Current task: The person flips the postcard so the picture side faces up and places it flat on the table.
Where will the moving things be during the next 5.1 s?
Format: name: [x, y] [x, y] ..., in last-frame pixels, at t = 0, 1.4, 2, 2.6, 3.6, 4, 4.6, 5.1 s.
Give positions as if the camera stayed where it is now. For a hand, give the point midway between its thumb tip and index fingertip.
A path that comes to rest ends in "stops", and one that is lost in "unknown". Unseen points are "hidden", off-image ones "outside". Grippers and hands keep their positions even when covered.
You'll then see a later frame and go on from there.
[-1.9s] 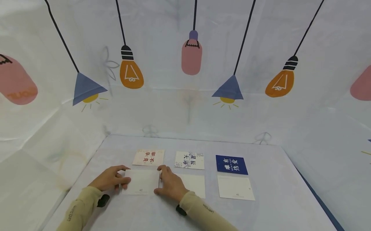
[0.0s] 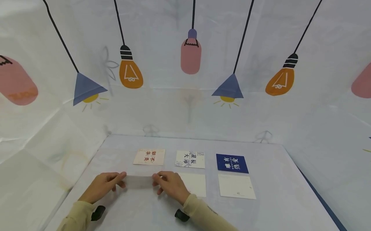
left hand: [123, 181] [126, 186] [126, 188] [126, 185] [144, 181] [153, 180] [163, 181] [173, 182]
right hand: [151, 181] [150, 189] [150, 192] [151, 192] [164, 183] [172, 183] [187, 179] [194, 182]

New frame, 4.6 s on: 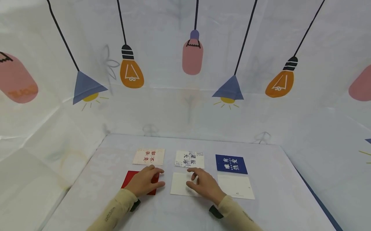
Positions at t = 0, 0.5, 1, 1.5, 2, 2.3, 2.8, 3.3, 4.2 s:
left hand: [163, 182] [173, 182] [176, 183] [176, 183] [174, 177] [175, 177] stops
right hand: [187, 179] [194, 182] [199, 184] [200, 186] [200, 185] [200, 185] [202, 179] stops

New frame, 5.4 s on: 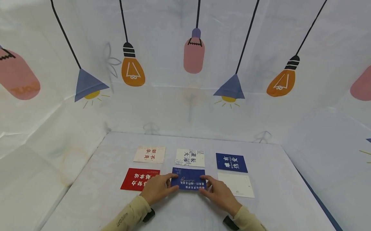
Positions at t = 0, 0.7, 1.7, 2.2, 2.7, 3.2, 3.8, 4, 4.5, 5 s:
left hand: [178, 185] [178, 188] [178, 188] [183, 185] [195, 183] [211, 182] [221, 182] stops
right hand: [200, 187] [200, 188] [199, 190] [203, 186] [210, 185] [224, 183] [240, 180] [244, 180] [248, 182] [247, 186]

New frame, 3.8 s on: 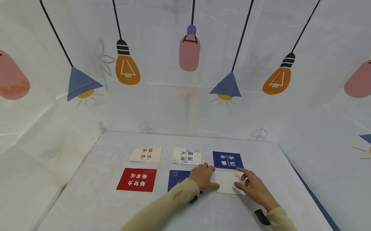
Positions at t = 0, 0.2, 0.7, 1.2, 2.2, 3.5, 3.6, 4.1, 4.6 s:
left hand: [218, 180] [219, 180] [218, 181] [219, 182] [220, 176] [225, 178] [225, 178] [226, 181] [225, 188]
right hand: [237, 178] [241, 178] [245, 179] [244, 184] [246, 182] [250, 180] [250, 179] [250, 185] [249, 192]

